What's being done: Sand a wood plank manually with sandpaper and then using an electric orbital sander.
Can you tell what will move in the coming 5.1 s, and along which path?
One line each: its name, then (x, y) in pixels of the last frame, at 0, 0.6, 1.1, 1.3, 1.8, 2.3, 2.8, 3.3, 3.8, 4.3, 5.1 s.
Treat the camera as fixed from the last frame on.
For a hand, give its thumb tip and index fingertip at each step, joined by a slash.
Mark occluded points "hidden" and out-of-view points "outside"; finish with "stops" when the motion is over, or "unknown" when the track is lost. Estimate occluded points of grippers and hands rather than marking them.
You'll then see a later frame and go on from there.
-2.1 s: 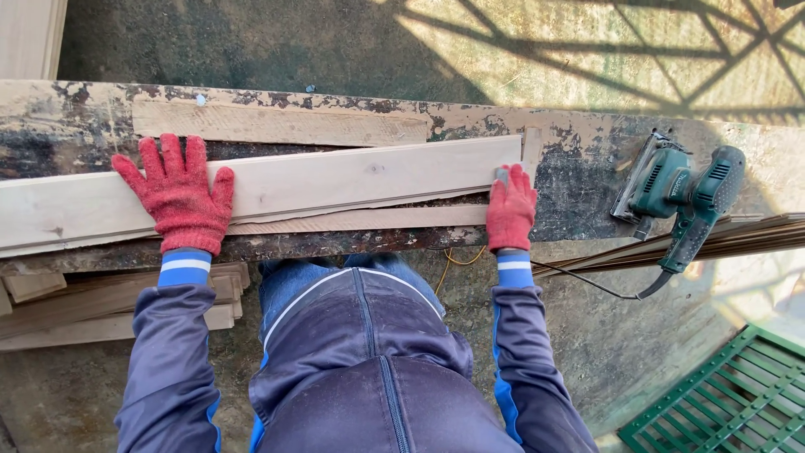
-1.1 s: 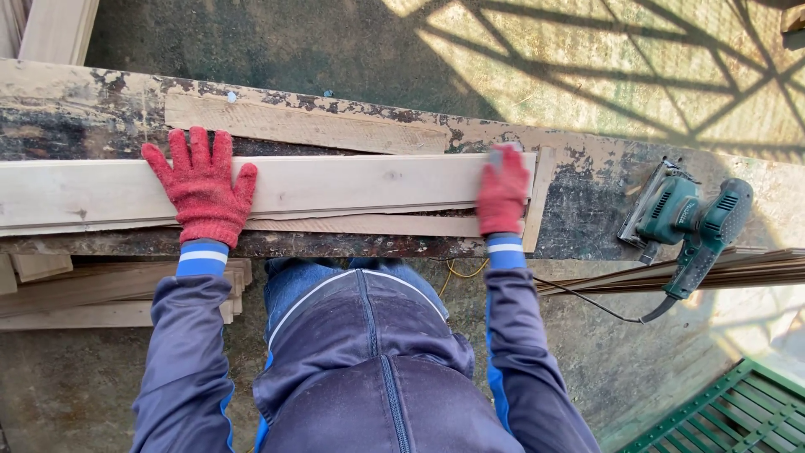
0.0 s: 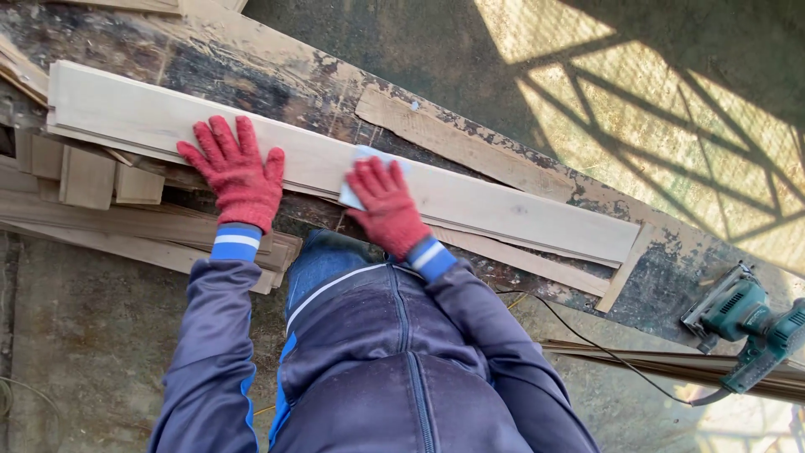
pale wood plank with knots: (330, 170) (361, 174) (458, 198) (455, 191) (437, 208) (375, 232) (320, 326) (320, 389) (213, 352) (121, 305) (112, 276)
piece of sandpaper: (362, 170) (562, 218) (611, 225) (648, 276) (613, 225) stops
left hand: (281, 152)/(241, 121) (297, 154)/(263, 114) (486, 227)/(479, 170) (473, 235)/(471, 165) (470, 219)/(481, 196) (462, 303)/(459, 284) (412, 372)/(408, 368) (357, 372)/(355, 363) (270, 356)/(272, 353) (193, 319)/(184, 316) (179, 287)/(162, 287)
right hand: (347, 213)/(351, 172) (540, 219)/(563, 205) (614, 245)/(628, 230) (657, 280)/(684, 276) (623, 267)/(647, 238) (634, 342)/(640, 328) (577, 399)/(579, 382) (477, 434)/(481, 432) (354, 415)/(365, 407) (265, 346)/(277, 341) (223, 254)/(238, 236)

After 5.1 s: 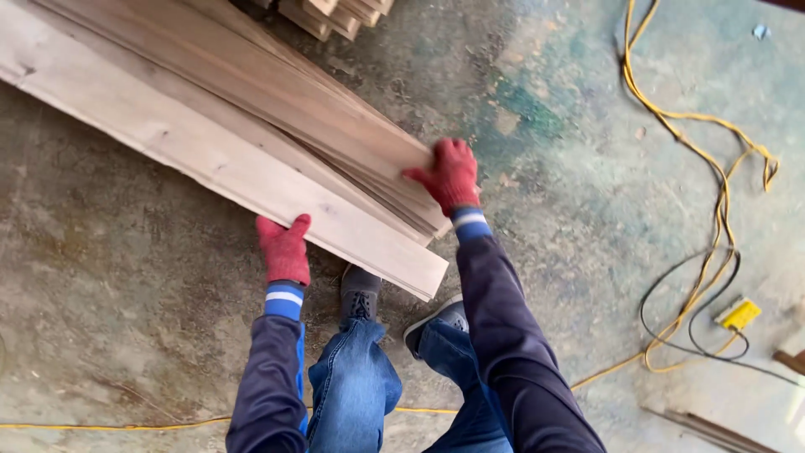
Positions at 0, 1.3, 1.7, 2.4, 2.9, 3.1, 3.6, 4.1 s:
pale wood plank with knots: (208, 154) (276, 95) stops
left hand: (306, 212)/(272, 203) outside/(285, 447) outside outside outside outside outside outside
right hand: (402, 177)/(433, 152) outside outside outside outside outside outside outside

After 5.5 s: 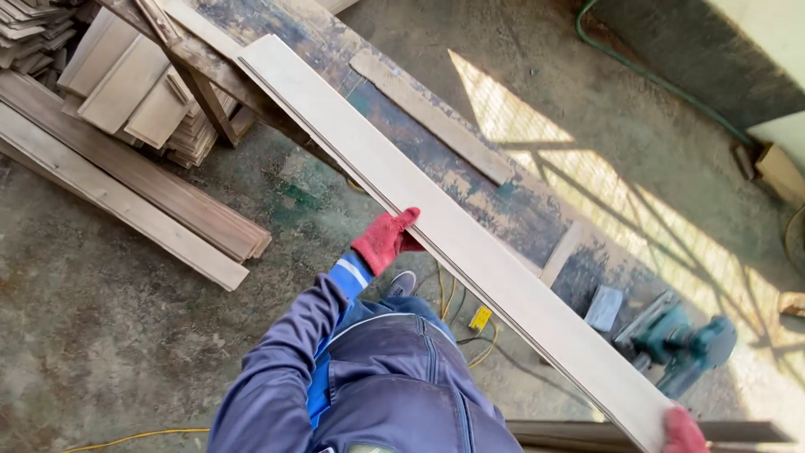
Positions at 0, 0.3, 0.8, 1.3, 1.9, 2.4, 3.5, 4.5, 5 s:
pale smooth wood plank: (447, 233) (415, 172) (362, 134) (378, 143) (404, 169) (285, 57) stops
teal electric orbital sander: (679, 344) (679, 344) (679, 344) (679, 344) (679, 344) (675, 348) (407, 110) (308, 52) outside
left hand: (417, 214)/(417, 216) (409, 146)/(392, 178) (373, 76)/(363, 51) (394, 97)/(383, 66) (409, 116)/(392, 71) (431, 180)/(410, 146) (400, 135)/(400, 148) (335, 36)/(361, 86) outside/(283, 15)

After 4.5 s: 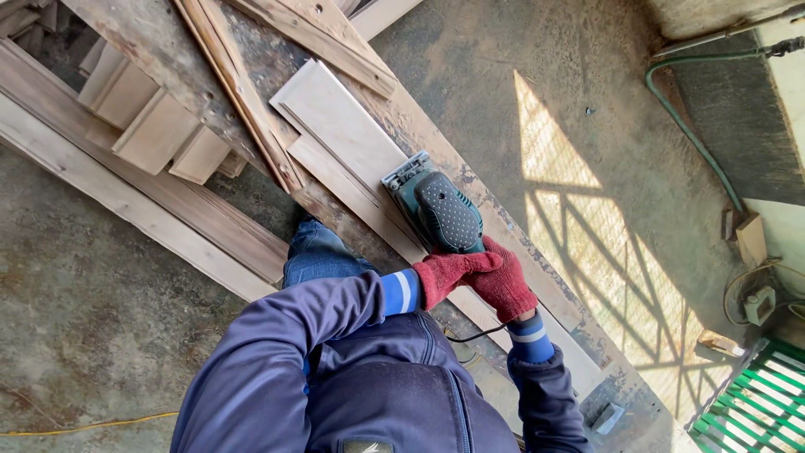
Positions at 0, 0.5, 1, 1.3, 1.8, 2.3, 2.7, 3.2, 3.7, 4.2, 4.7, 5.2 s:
teal electric orbital sander: (436, 208) (374, 137) (309, 93) (323, 86) (338, 84) (311, 95) (354, 126) (444, 211) (524, 281) (511, 272) (430, 182) (338, 81)
left hand: (486, 234)/(485, 256) (441, 187)/(422, 173) (377, 158)/(381, 144) (392, 155)/(396, 130) (406, 134)/(393, 121) (385, 144)/(378, 133) (421, 176)/(411, 164) (502, 259)/(488, 251) (562, 344)/(549, 346) (543, 322)/(533, 329) (485, 243)/(472, 232) (404, 139)/(404, 135)
right hand: (458, 270)/(472, 254) (398, 193)/(412, 185) (339, 140)/(351, 140) (349, 141)/(360, 133) (360, 140)/(370, 132) (347, 145)/(356, 143) (385, 177)/(392, 177) (465, 269)/(472, 257) (529, 339)/(534, 332) (509, 331)/(519, 321) (437, 251)/(448, 238) (350, 134)/(364, 136)

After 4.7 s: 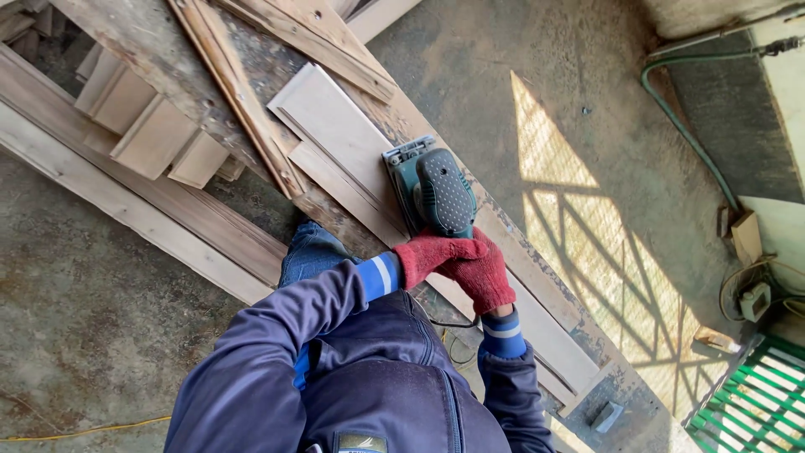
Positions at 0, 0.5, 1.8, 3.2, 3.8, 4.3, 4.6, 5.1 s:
teal electric orbital sander: (431, 189) (338, 90) (309, 86) (321, 75) (442, 198) (531, 299) (537, 303) (470, 223)
left hand: (487, 249)/(473, 238) (407, 149)/(407, 144) (381, 143)/(382, 134) (388, 132)/(391, 127) (489, 242)/(481, 229) (560, 346)/(548, 339) (568, 355)/(545, 348) (514, 274)/(506, 263)
right hand: (440, 258)/(450, 245) (355, 146)/(368, 146) (344, 134)/(347, 136) (357, 130)/(361, 132) (470, 253)/(469, 247) (543, 354)/(542, 349) (539, 353)/(542, 348) (486, 285)/(487, 280)

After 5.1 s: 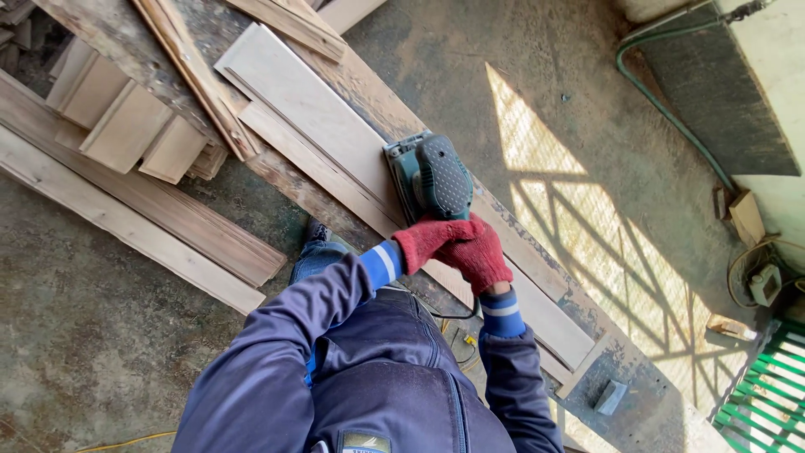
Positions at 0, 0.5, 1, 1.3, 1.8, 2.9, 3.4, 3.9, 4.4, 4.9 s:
teal electric orbital sander: (431, 179) (317, 90) (366, 135) (447, 194) (546, 296) (455, 205) (507, 252) (583, 338) (603, 347) (570, 302)
left hand: (482, 230)/(476, 225) (378, 148)/(383, 144) (423, 187)/(424, 181) (492, 242)/(485, 235) (595, 347)/(568, 338) (491, 251)/(485, 248) (554, 293)/(536, 290) (621, 383)/(614, 388) (648, 398)/(629, 396) (621, 326)/(594, 319)
right hand: (448, 235)/(451, 233) (353, 135)/(353, 143) (401, 176)/(399, 182) (477, 242)/(471, 242) (561, 347)/(561, 343) (487, 267)/(487, 252) (547, 307)/(537, 299) (601, 386)/(598, 370) (610, 394)/(611, 380) (600, 343)/(600, 337)

